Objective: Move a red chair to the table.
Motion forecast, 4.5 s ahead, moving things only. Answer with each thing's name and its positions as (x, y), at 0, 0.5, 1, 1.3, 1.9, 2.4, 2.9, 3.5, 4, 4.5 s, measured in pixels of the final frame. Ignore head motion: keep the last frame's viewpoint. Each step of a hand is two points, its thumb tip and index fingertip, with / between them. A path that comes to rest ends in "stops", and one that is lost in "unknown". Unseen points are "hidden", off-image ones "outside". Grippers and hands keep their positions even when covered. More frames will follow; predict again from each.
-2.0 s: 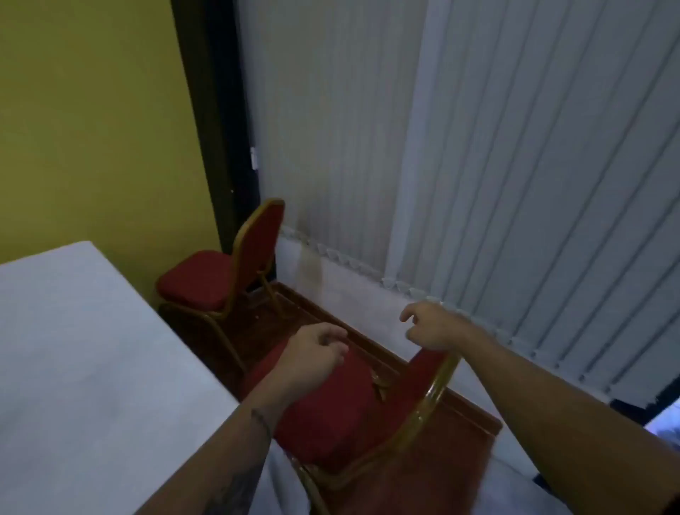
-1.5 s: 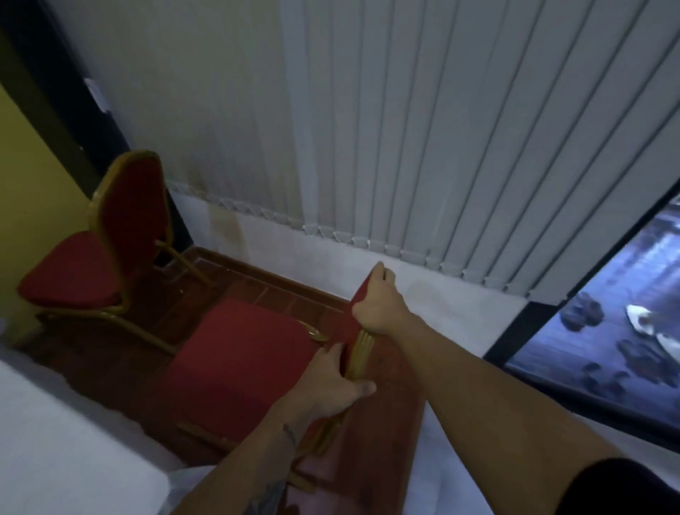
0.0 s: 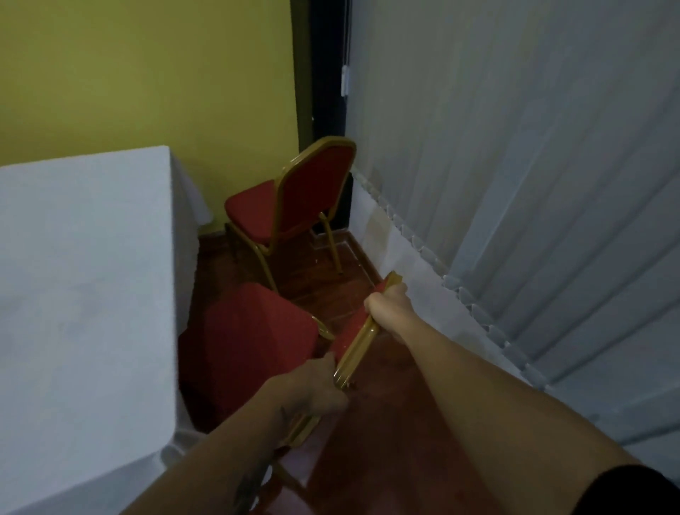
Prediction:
red chair with gold frame: (292, 356) (302, 333) (317, 335) (311, 322) (283, 306) (256, 298) (241, 300) (219, 292) stops
red chair with gold frame: (292, 207) (292, 207) (292, 207) (292, 207) (292, 207) (292, 207) (292, 207) (292, 207) (295, 213) (287, 226)
left hand: (347, 400)/(340, 369) (348, 362)/(340, 350) (390, 339)/(374, 335) (389, 311)/(373, 312) (356, 274)/(341, 282) (320, 255)/(306, 264) (299, 260)/(285, 265) (277, 173)/(263, 171) (314, 143)/(307, 138) (301, 167)/(301, 171)
right hand: (372, 304)/(393, 289) (363, 278)/(381, 262) (376, 266)/(378, 248) (366, 249)/(366, 232) (327, 224)/(325, 209) (286, 211)/(283, 200) (262, 212)/(263, 201) (280, 164)/(272, 164) (344, 144)/(339, 137) (331, 156)/(329, 156)

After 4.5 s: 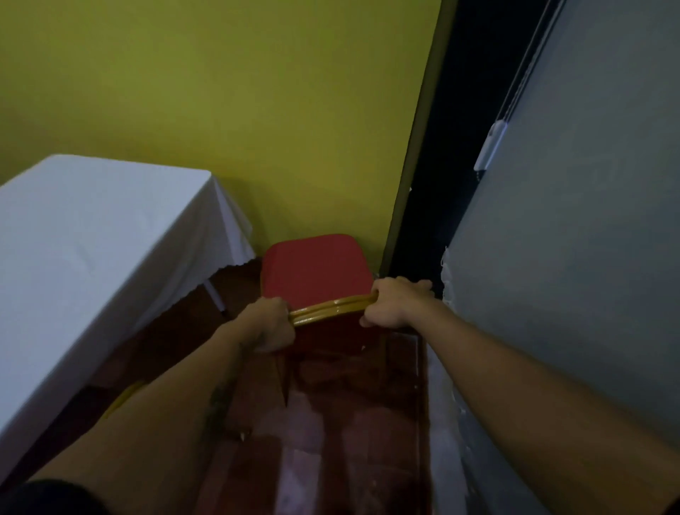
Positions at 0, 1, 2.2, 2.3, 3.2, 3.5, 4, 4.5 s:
red chair with gold frame: (327, 308) (311, 341) (249, 321) (245, 318) (229, 290) (214, 284) (212, 282) (189, 320)
left hand: (285, 332)/(288, 334) (303, 398)/(292, 384) (303, 338)/(282, 340) (307, 332)/(284, 335) (262, 295)/(245, 304) (231, 296)/(219, 300) (227, 296)/(219, 298) outside
right hand: (359, 325)/(370, 305) (354, 342)/(401, 326) (313, 262)/(314, 257) (311, 257)/(312, 252) (263, 228)/(273, 216) (232, 226)/(244, 216) (229, 223)/(253, 215) (107, 294)/(125, 279)

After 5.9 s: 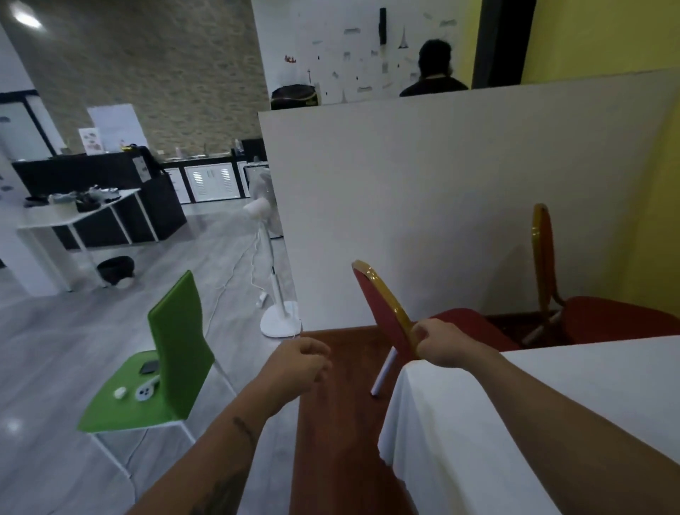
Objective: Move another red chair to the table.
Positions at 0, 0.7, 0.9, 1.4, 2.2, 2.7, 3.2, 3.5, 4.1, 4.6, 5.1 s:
red chair with white-wrapped legs: (425, 329) (399, 292) (400, 294) (398, 290) (364, 286) (362, 282) (377, 281) (392, 277) (403, 274) (420, 277) (452, 284)
left hand: (324, 362)/(331, 354) (368, 268)/(366, 269) (379, 267)/(375, 276) (380, 266)/(369, 265) (352, 248)/(347, 247) (347, 252)/(348, 247) (363, 243)/(366, 240) (376, 240)/(381, 239) (402, 232)/(408, 234) (422, 229)/(431, 230) (453, 234)/(467, 239)
right hand: (420, 350)/(413, 344) (382, 307)/(396, 296) (386, 311)/(396, 305) (385, 299)/(393, 297) (325, 278)/(336, 284) (325, 272)/(330, 279) (337, 261)/(360, 266) (349, 255)/(377, 257) (371, 236)/(397, 245) (393, 238)/(417, 248) (421, 241)/(449, 253)

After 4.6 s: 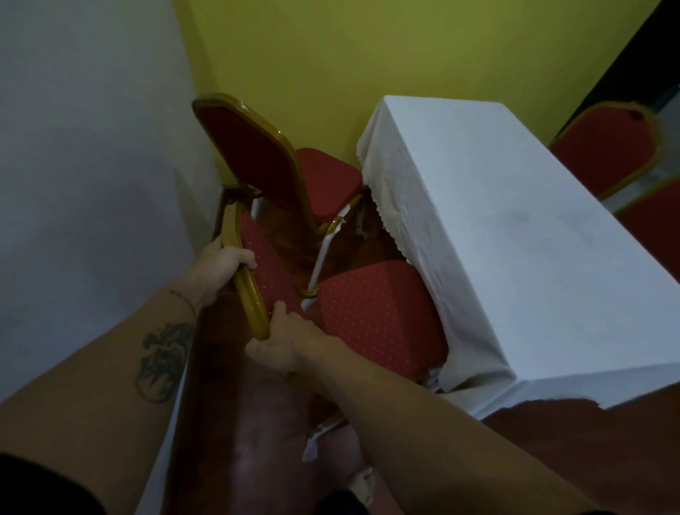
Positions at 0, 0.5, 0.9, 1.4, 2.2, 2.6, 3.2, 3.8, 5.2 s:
red chair with white-wrapped legs: (329, 319) (343, 289) (352, 274) (359, 275) (364, 269) stops
red chair with white-wrapped legs: (292, 178) (292, 178) (292, 178) (292, 178) (292, 178) (288, 183) (289, 186) (304, 184) (334, 171)
left hand: (256, 266)/(257, 250) (298, 223)/(298, 212) (325, 202)/(330, 181) (332, 209)/(326, 187) (237, 104)/(243, 106) (237, 86)/(228, 99) (236, 100)/(202, 99) (248, 99)/(245, 100) (301, 88)/(300, 81)
right hand: (248, 342)/(282, 298) (282, 282)/(310, 252) (307, 253)/(337, 229) (315, 270)/(343, 235) (295, 140)/(297, 129) (269, 129)/(278, 111) (257, 134)/(265, 132) (245, 128)/(258, 129) (293, 129)/(305, 127)

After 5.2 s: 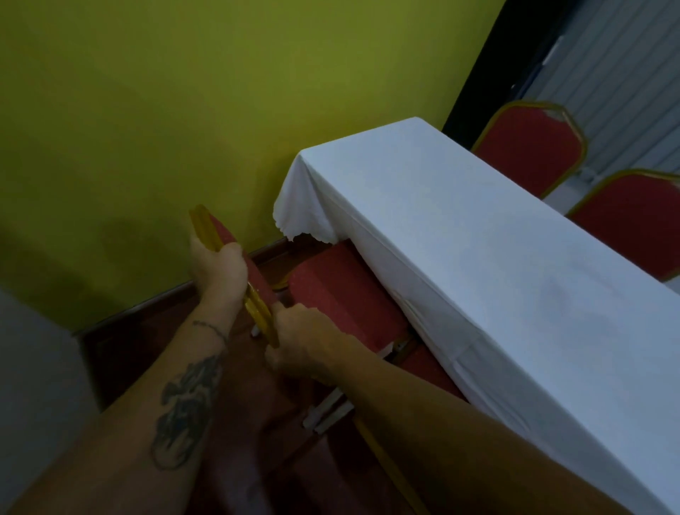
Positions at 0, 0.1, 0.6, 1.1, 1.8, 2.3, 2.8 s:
red chair with white-wrapped legs: (295, 299) (295, 301) (300, 316) (321, 331) (344, 328) (346, 334) (396, 381)
left hand: (235, 251)/(216, 229) (233, 255)/(207, 231) (234, 253)/(207, 245) (285, 304)/(266, 294) (317, 296)/(302, 284) (323, 300)/(311, 298) (401, 340)/(385, 340)
right hand: (267, 349)/(276, 318) (274, 353)/(281, 325) (289, 377)/(291, 341) (362, 455)/(373, 436) (374, 435)/(380, 417) (360, 419)/(377, 408) (472, 393)/(460, 368)

